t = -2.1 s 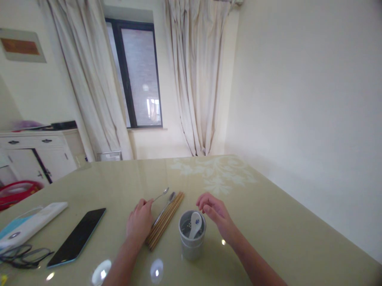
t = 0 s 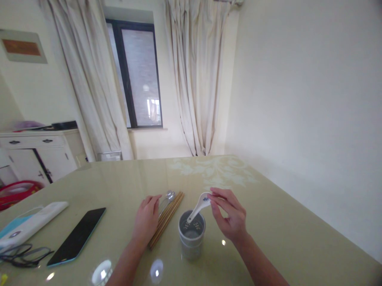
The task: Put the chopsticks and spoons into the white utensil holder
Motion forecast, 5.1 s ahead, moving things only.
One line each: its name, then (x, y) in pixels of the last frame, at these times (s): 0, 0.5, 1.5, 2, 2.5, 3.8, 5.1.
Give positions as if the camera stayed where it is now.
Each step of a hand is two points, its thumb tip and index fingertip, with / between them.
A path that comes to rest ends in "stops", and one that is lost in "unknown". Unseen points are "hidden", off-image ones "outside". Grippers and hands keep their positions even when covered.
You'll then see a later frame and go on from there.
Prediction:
white utensil holder: (192, 235) (192, 235) (192, 235) (192, 235) (192, 234) (192, 204) (186, 206)
white ceramic spoon: (199, 205) (198, 197) (159, 197) stops
left hand: (157, 199)/(162, 197) (180, 203)/(185, 198) (150, 199)/(153, 200) (153, 201)/(156, 201) (153, 200)/(156, 201) (174, 210)/(178, 204) (185, 220)/(179, 196)
right hand: (214, 202)/(207, 196) (210, 193)/(206, 189) (200, 200)/(194, 201) (199, 206)/(190, 205) (198, 232)/(186, 207) (191, 217)/(194, 200) (187, 221)/(188, 204)

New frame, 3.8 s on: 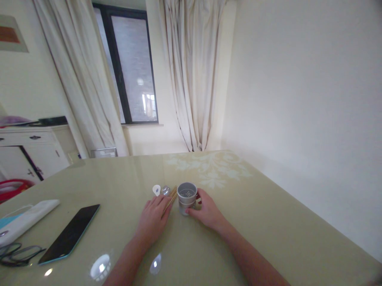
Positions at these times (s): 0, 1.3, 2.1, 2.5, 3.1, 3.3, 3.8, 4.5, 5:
white utensil holder: (187, 199) (181, 201) (176, 199) (194, 215) (192, 227) stops
dark wooden chopstick: hidden hidden hidden hidden hidden (176, 207) (203, 185) (190, 200) (190, 200)
left hand: (170, 205)/(173, 199) (181, 214)/(175, 192) (176, 209)/(170, 192) (182, 226)/(181, 203) (163, 211)/(163, 214) (169, 213)/(168, 219) (170, 201)/(171, 202) (162, 210)/(162, 214) (177, 206)/(177, 209)
right hand: (187, 212)/(190, 195) (183, 215)/(184, 199) (210, 182)/(216, 194) (199, 188)/(200, 201) (193, 195)/(190, 208) (191, 195)/(189, 207) (213, 177)/(209, 181) (198, 188)/(194, 192) (186, 198)/(186, 205)

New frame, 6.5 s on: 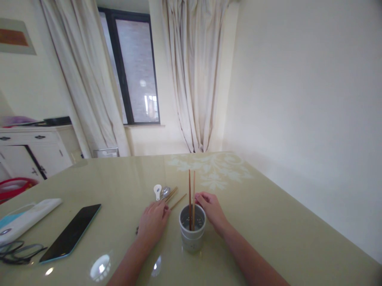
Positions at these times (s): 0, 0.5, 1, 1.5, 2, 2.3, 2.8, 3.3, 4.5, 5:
wooden chopstick: (173, 207) (187, 202) (229, 183) (202, 198) (197, 201) stops
wooden chopstick: hidden hidden hidden hidden (170, 205) (182, 202) (191, 199) (221, 186) (198, 200) (198, 200)
wooden chopstick: hidden hidden hidden hidden hidden hidden hidden hidden (191, 199) (226, 187)
left hand: (166, 210)/(167, 212) (181, 208)/(184, 209) (163, 206)/(165, 207) (162, 207)/(163, 208) (163, 208)/(165, 210) (177, 205)/(179, 208) (178, 204)/(182, 205) (159, 206)/(160, 207) (180, 206)/(182, 209) (157, 207)/(158, 207)
right hand: (194, 193)/(193, 202) (188, 199)/(187, 204) (238, 173)/(236, 175) (201, 189)/(203, 194) (201, 187)/(199, 195) (192, 195)/(192, 205) (195, 191)/(195, 194) (233, 174)/(231, 174) (193, 192)/(192, 199) (240, 173)/(234, 170)

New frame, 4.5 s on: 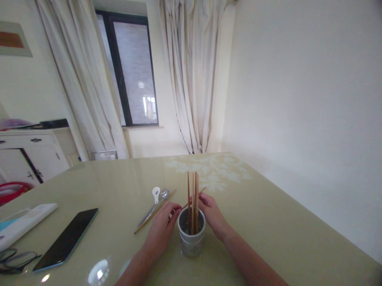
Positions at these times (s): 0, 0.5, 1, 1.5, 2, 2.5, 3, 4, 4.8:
oval metal spoon: (155, 206) (155, 206) (155, 206) (155, 206) (155, 206) (171, 205) (172, 203) (169, 193) (221, 184)
wooden chopstick: (190, 202) (225, 189) (201, 203) (202, 202) (202, 202) (202, 202) (202, 203) (195, 202) (195, 202)
wooden chopstick: hidden (166, 200) (170, 206) (206, 190) (216, 194) (205, 208) (209, 212) (199, 203) (197, 200)
left hand: (179, 209)/(181, 212) (155, 210)/(157, 210) (165, 210)/(167, 212) (174, 206)/(177, 207) (154, 210)/(156, 209) (163, 208)/(164, 212) (168, 207)/(168, 211) (165, 200)/(167, 198) (160, 203)/(163, 207)
right hand: (192, 195)/(190, 201) (239, 175)/(232, 172) (208, 185)/(198, 190) (213, 181)/(209, 187) (226, 179)/(219, 179) (209, 188)/(201, 193) (214, 203)/(200, 194) (201, 191)/(198, 187) (228, 175)/(225, 178)

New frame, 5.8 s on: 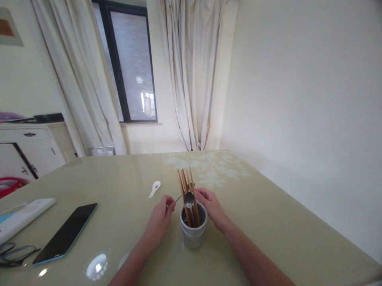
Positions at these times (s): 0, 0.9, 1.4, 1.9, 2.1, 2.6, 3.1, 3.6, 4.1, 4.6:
white ceramic spoon: (155, 189) (155, 188) (154, 190) (157, 191) (160, 189) (159, 170) (206, 201) (208, 191) (200, 199) (190, 210)
long thin metal spoon: (180, 198) (228, 185) (206, 198) (198, 200) (197, 201) (191, 198) stops
left hand: (174, 202)/(173, 208) (155, 198)/(155, 193) (153, 197)/(157, 197) (155, 194)/(153, 193) (152, 196)/(152, 192) (150, 190)/(145, 188) (184, 225)/(190, 220) (188, 220)/(178, 224) (190, 226)/(181, 212) (190, 230)/(185, 210)
right hand: (193, 191)/(191, 194) (239, 172)/(235, 173) (208, 184)/(207, 190) (197, 191)/(197, 193) (195, 192)/(196, 193) (205, 190)/(201, 188) (213, 194)/(207, 197) (212, 184)/(213, 184) (205, 193)/(199, 195) (192, 207)/(191, 206)

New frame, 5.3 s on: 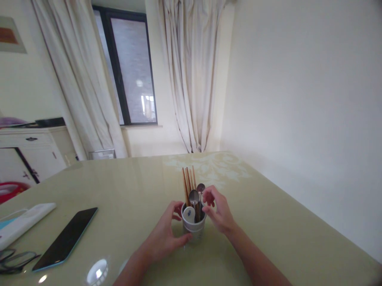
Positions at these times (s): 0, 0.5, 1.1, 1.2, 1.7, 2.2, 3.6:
white utensil holder: (193, 223) (194, 211) (231, 185) stops
white ceramic spoon: (189, 215) (189, 203) (228, 177) stops
long thin metal spoon: (201, 196) (199, 189) (240, 171) stops
oval metal spoon: (195, 203) (194, 194) (234, 172) stops
left hand: (190, 235)/(186, 205) (185, 226)/(184, 203) (179, 218)/(179, 202) (179, 218)/(179, 203) (179, 217)/(179, 203) (183, 232)/(192, 222) (186, 228)/(199, 219)
right hand: (204, 207)/(203, 200) (187, 218)/(192, 195) (226, 183)/(235, 178) (226, 183)/(236, 178) (225, 181)/(242, 174) (167, 239)/(166, 216) (170, 225)/(176, 213)

